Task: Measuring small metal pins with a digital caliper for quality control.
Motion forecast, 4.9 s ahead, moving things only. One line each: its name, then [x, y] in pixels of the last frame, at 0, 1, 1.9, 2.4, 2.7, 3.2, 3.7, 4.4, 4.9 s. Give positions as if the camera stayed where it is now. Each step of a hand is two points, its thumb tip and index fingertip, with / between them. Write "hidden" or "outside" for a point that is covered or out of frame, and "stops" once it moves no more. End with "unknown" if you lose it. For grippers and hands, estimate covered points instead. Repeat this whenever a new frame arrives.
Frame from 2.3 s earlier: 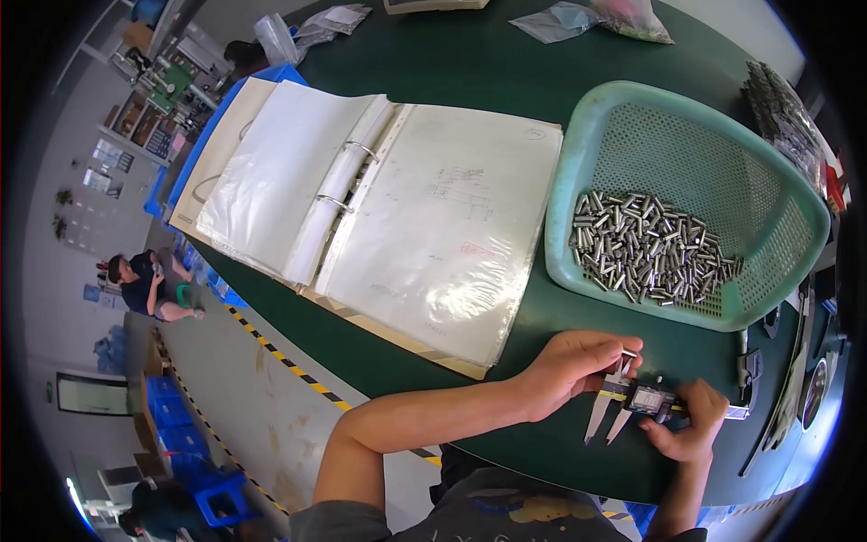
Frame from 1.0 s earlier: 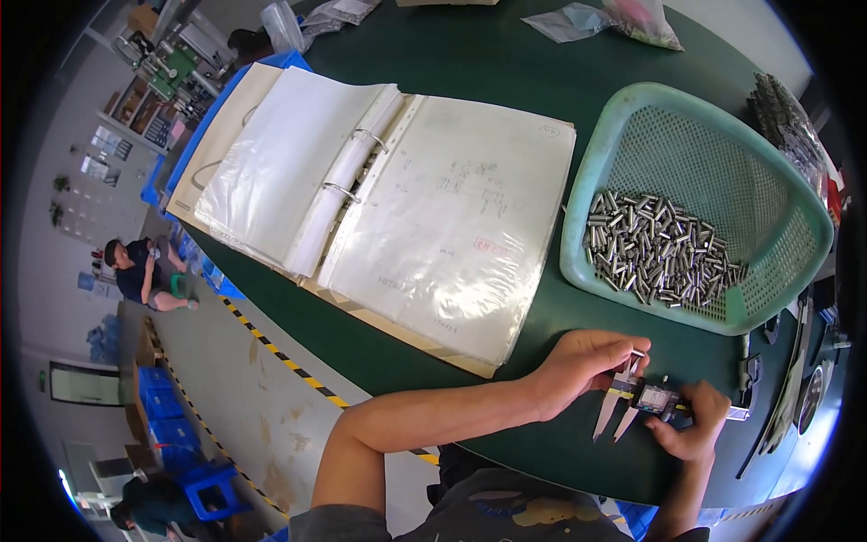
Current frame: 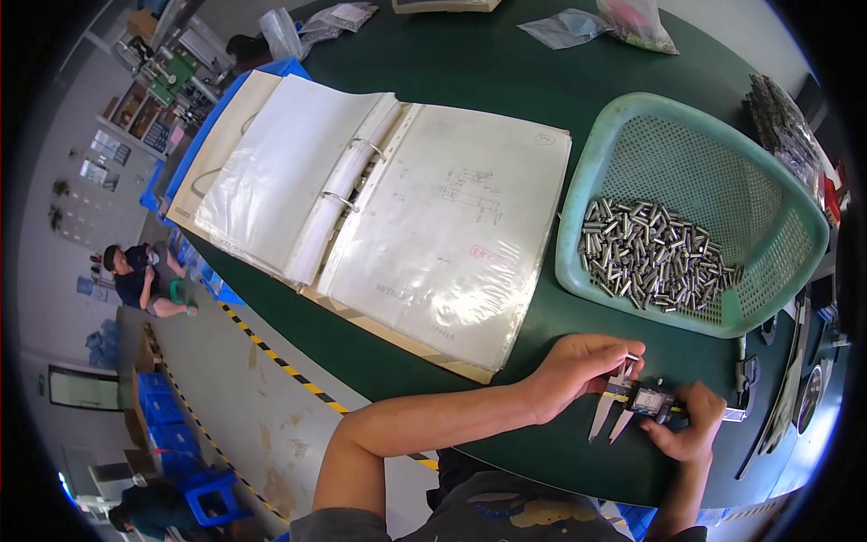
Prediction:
digital caliper: [650, 402] [648, 401] [648, 399] [648, 400] [647, 399] [644, 398] [631, 405] [680, 365] [673, 363]
small metal pin: [633, 356] [630, 354] [630, 353] [631, 355] [630, 354] [630, 351] [619, 354] [612, 371] [611, 371]
left hand: [620, 351]/[639, 348] [618, 348]/[637, 347] [617, 347]/[637, 346] [617, 348]/[636, 346] [618, 347]/[637, 346] [620, 356]/[636, 344] [610, 361]/[631, 343] [601, 376]/[611, 356] [601, 375]/[608, 356]
right hand: [636, 424]/[677, 404] [635, 423]/[675, 403] [634, 422]/[675, 402] [635, 423]/[675, 403] [633, 421]/[675, 402] [636, 428]/[674, 400] [642, 429]/[669, 396] [678, 403]/[708, 359] [669, 398]/[701, 361]

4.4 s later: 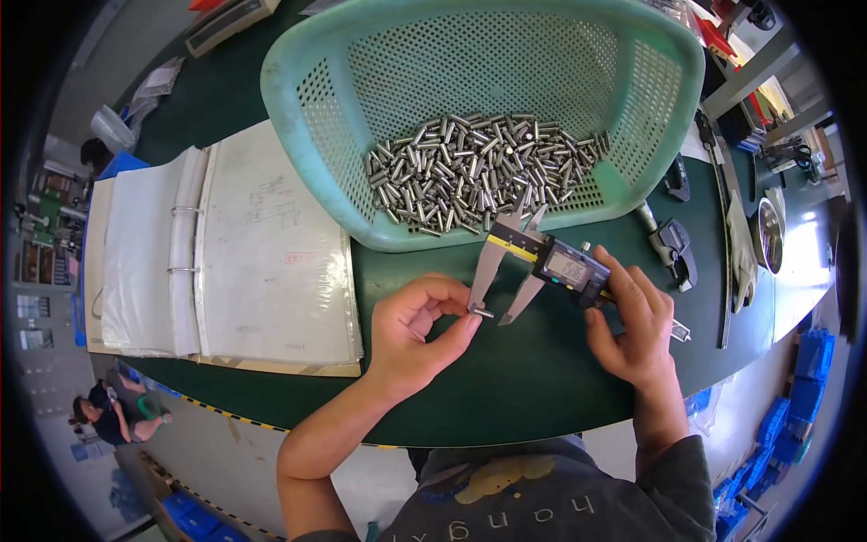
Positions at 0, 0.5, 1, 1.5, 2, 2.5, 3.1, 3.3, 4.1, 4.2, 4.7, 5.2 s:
digital caliper: [572, 271] [561, 272] [547, 272] [546, 269] [552, 269] [546, 264] [551, 266] [551, 266] [588, 245] [573, 262] [571, 289] [623, 252]
small metal pin: [482, 313] [479, 315] [471, 315] [474, 312] [476, 314] [471, 307] [476, 312] [475, 313] [452, 153] [447, 127] hidden hidden
left hand: [473, 323]/[472, 299] [469, 323]/[467, 301] [464, 326]/[460, 301] [466, 322]/[461, 299] [467, 324]/[466, 299] [466, 322]/[462, 298] [465, 321]/[465, 298] [467, 323]/[467, 297] [431, 226]/[427, 218] [434, 140]/[432, 130] [460, 151]/[455, 144] [519, 298]/[514, 285]
right hand: [591, 310]/[601, 252] [578, 309]/[595, 257] [571, 308]/[595, 276] [566, 307]/[585, 271] [569, 307]/[592, 275] [567, 302]/[590, 272] [569, 304]/[590, 276] [569, 306]/[595, 280] [615, 278]/[631, 243] [601, 292]/[617, 254] [598, 317]/[612, 282] [632, 288]/[651, 252]

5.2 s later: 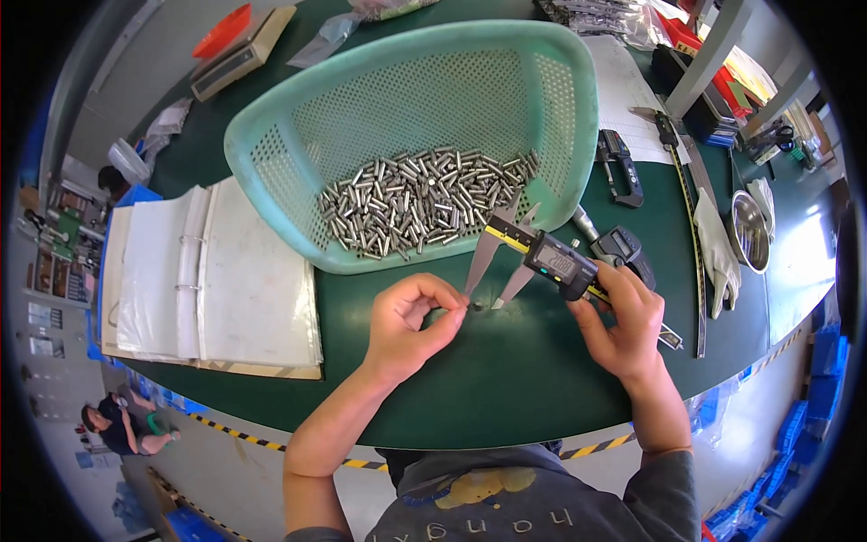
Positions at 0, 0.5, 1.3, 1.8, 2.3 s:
digital caliper: [559, 264] [603, 232] [579, 245] [564, 260] [564, 263]
small metal pin: [474, 306] [587, 327] [476, 320] [450, 313] [424, 299]
left hand: [456, 312]/[450, 300] [561, 332]/[579, 304] [477, 333]/[468, 318] [456, 332]/[450, 298] [400, 294]/[418, 282]
right hand: [574, 299]/[588, 262] [606, 274]/[629, 241] [592, 282]/[611, 251] [580, 294]/[593, 261] [581, 295]/[594, 263]

